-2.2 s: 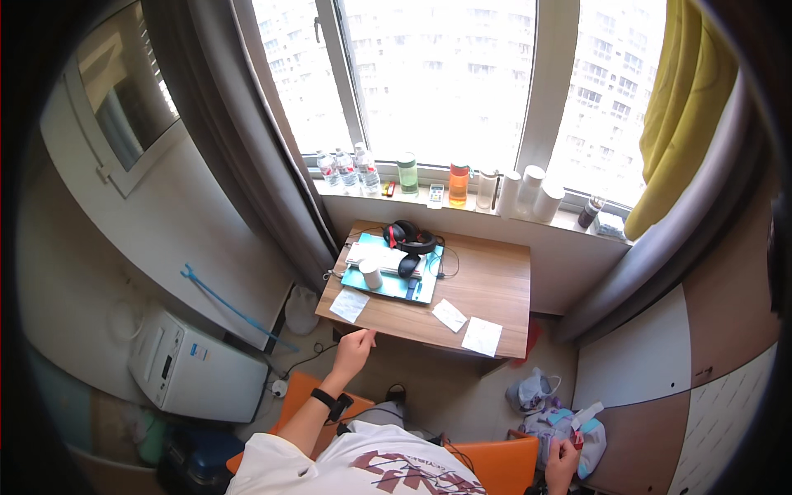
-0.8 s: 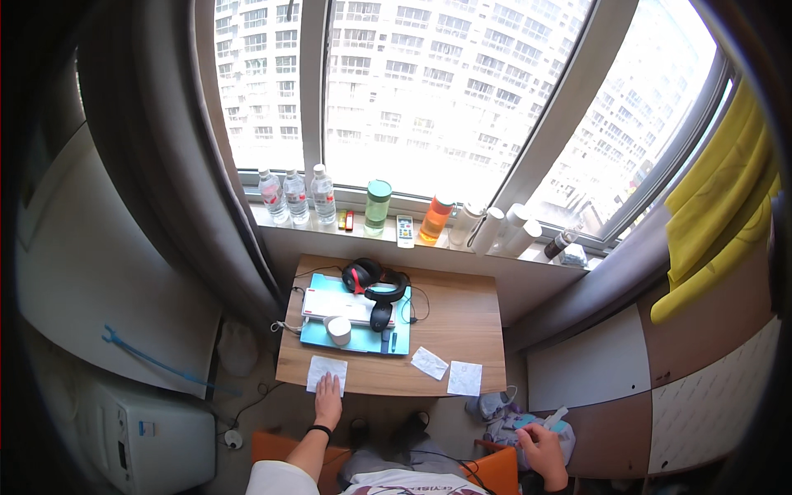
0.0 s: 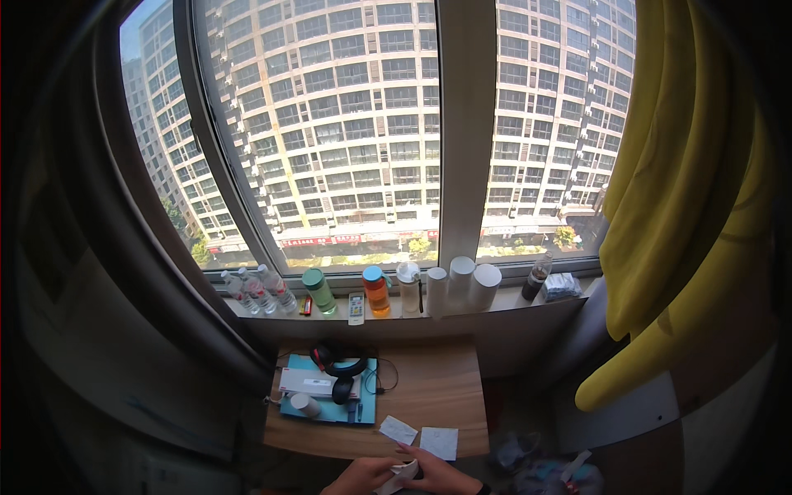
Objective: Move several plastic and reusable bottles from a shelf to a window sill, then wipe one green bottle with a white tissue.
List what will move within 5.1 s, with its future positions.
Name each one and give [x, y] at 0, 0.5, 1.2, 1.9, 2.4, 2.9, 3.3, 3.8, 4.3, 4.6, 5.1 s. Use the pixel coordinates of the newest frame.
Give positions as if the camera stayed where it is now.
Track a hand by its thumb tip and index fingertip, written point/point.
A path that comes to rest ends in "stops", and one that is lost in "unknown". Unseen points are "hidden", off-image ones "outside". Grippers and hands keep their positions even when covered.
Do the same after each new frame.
green bottle with green lid: [319, 291] [319, 291] [326, 289] [325, 296] [346, 383] [389, 426] [367, 452] [322, 466] [314, 474] [308, 479] [300, 487]
white tissue: [401, 474] [427, 441] [450, 459] [460, 458] [460, 421] [415, 431] [366, 431] [295, 443] [260, 444] [244, 464] [240, 478]
left hand: [390, 470]/[391, 466] [345, 357]/[327, 329] [335, 292]/[312, 270] [325, 289]/[307, 268] [341, 389]/[316, 341] [407, 444]/[374, 395] [359, 476]/[358, 425] [313, 483]/[315, 443] [318, 494]/[299, 445] [317, 492]/[310, 463] outside/[297, 453]
right hand: [402, 478]/[402, 453] [438, 449]/[440, 448] [462, 467]/[462, 457] [462, 459]/[465, 455] [463, 420]/[455, 424] [385, 460]/[412, 408] [351, 482]/[375, 428] [333, 478]/[332, 451] [313, 470]/[310, 442] [295, 489]/[285, 470] outside/[290, 487]

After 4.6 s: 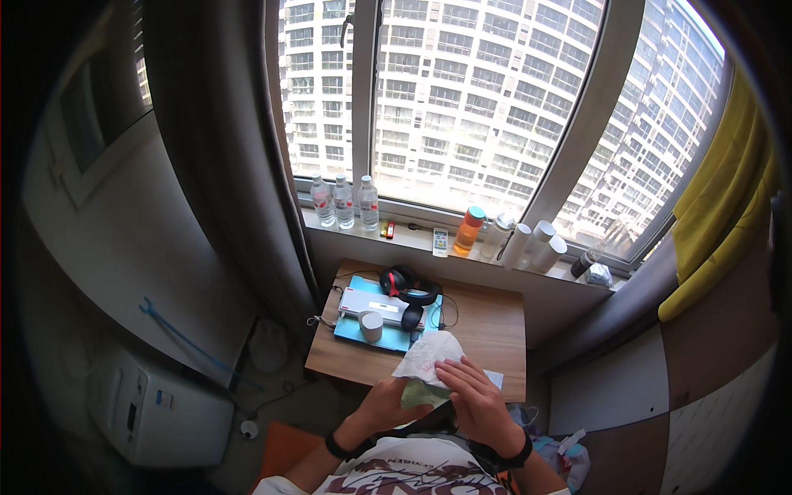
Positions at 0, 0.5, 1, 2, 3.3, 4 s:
green bottle with green lid: [421, 394] [410, 404] [423, 425] [448, 423] [524, 426] [531, 436]
white tissue: [429, 359] [429, 376] [438, 418] [471, 420] [559, 419] [560, 405]
left hand: [431, 408]/[424, 376] [427, 414]/[414, 365] [435, 439]/[435, 384] [457, 442]/[457, 393] [537, 440]/[531, 392] [550, 447]/[537, 407]
right hand: [443, 395]/[436, 373] [444, 419]/[442, 392] [433, 434]/[429, 388] [468, 436]/[453, 417] [559, 434]/[550, 411] [579, 441]/[569, 436]

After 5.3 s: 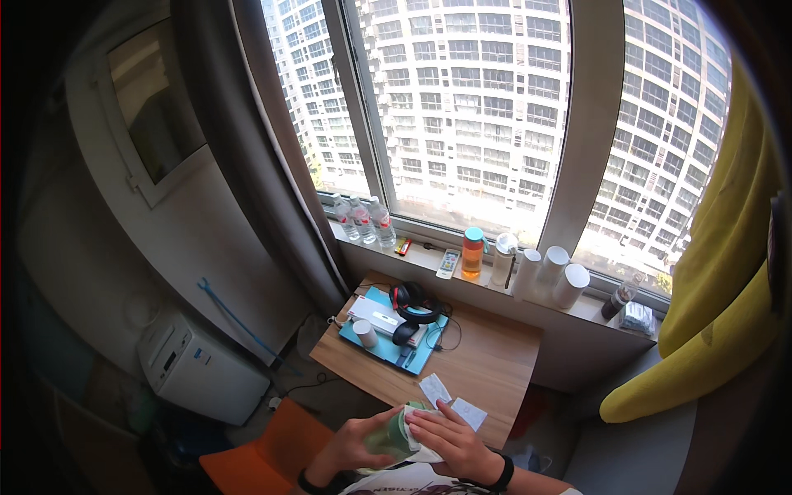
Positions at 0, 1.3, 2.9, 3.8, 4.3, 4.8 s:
green bottle with green lid: [394, 436] [315, 415] [266, 409] [226, 419] [218, 421] [254, 410]
white tissue: [416, 427] [381, 383] [282, 361] [255, 397] [237, 422] [268, 413]
left hand: [398, 457]/[397, 403] [318, 449]/[295, 382] [286, 434]/[256, 384] [254, 443]/[213, 393] [239, 444]/[213, 389] [272, 435]/[253, 379]
right hand: [423, 447]/[405, 427] [392, 373]/[381, 361] [301, 428]/[310, 389] [227, 440]/[232, 385] [245, 443]/[232, 403] [268, 435]/[261, 391]

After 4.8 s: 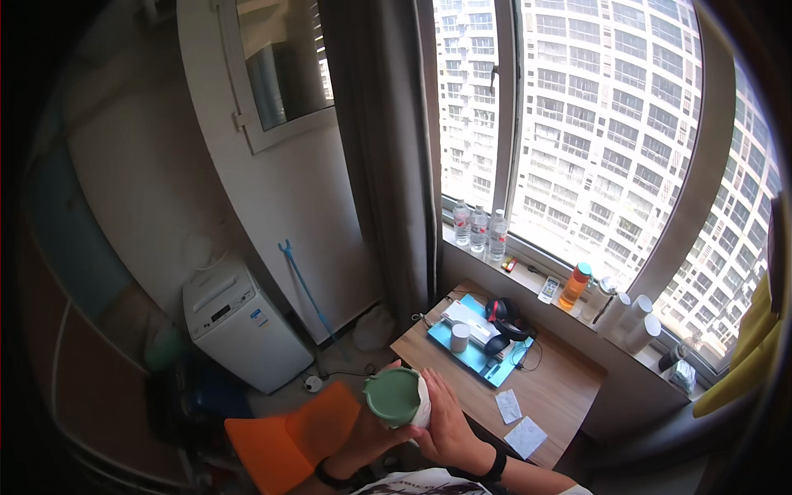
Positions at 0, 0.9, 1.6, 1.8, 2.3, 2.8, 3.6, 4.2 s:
green bottle with green lid: [395, 398] [540, 409] [550, 411] [545, 412] [539, 415] [540, 414] [498, 390] [436, 370]
white tissue: [422, 403] [553, 420] [567, 423] [573, 422] [566, 422] [567, 424] [526, 396] [458, 371]
left hand: [421, 428]/[393, 365] [550, 439]/[538, 380] [558, 443]/[549, 383] [554, 442]/[550, 390] [554, 446]/[549, 383] [554, 448]/[545, 384] [506, 413]/[500, 360] [434, 398]/[453, 344]
right hand: [409, 428]/[425, 380] [521, 443]/[556, 390] [535, 443]/[578, 393] [542, 452]/[583, 393] unknown

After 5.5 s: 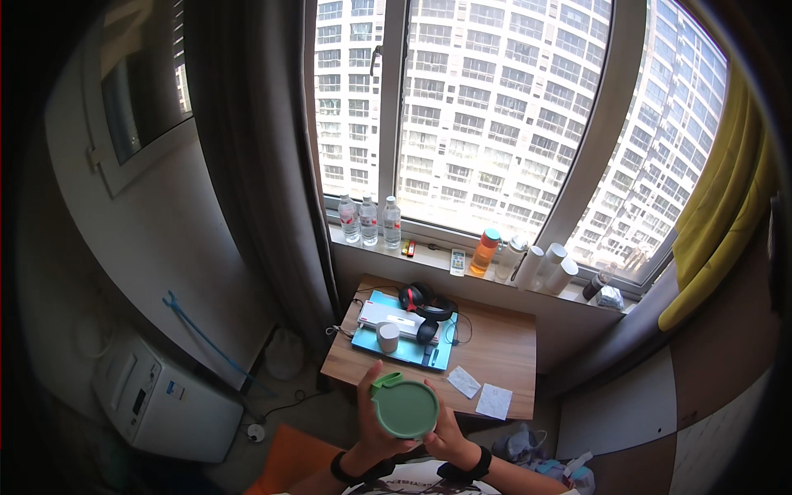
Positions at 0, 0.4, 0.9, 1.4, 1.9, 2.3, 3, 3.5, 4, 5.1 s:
green bottle with green lid: [406, 408] [422, 419] [425, 432] [396, 417] [424, 430] [433, 432] [442, 421] [421, 404] [425, 417] [488, 371]
white tissue: hidden hidden hidden [426, 394] [429, 381] [427, 389] [420, 377] hidden hidden [523, 374]
left hand: [418, 444]/[373, 365] [421, 454]/[395, 372] [420, 472]/[405, 384] [407, 458]/[364, 375] [422, 462]/[393, 382] [441, 465]/[413, 390] [449, 447]/[422, 381] [417, 401]/[400, 372] [434, 441]/[400, 386] [518, 408]/[485, 349]
right hand: [421, 437]/[428, 379] [428, 408]/[409, 404] [419, 424]/[403, 409] [429, 392]/[403, 395] [444, 393]/[416, 397] [424, 404]/[410, 403] [431, 402]/[421, 392] [430, 404]/[415, 397] [417, 409]/[408, 399] [541, 395]/[533, 382]

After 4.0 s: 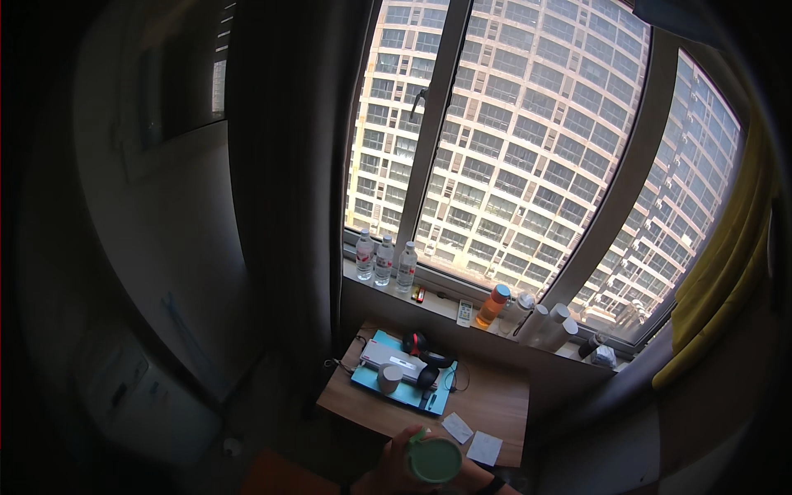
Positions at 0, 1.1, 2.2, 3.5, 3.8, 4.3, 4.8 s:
green bottle with green lid: [433, 459] [496, 420] [509, 431] [470, 447] hidden hidden hidden
white tissue: hidden [530, 425] [540, 438] [491, 475] [496, 482] [476, 454] [486, 439]
left hand: [438, 481]/[413, 428] [520, 454]/[494, 399] [526, 468]/[511, 420] [490, 486]/[487, 442] [487, 490]/[490, 450] [481, 478]/[471, 429] [504, 470]/[458, 408]
right hand: [421, 451]/[411, 440] [543, 444]/[539, 432] [542, 433]/[541, 425] [489, 487]/[466, 451] [498, 494]/[473, 457] [527, 469]/[528, 424] [467, 480]/[463, 451]

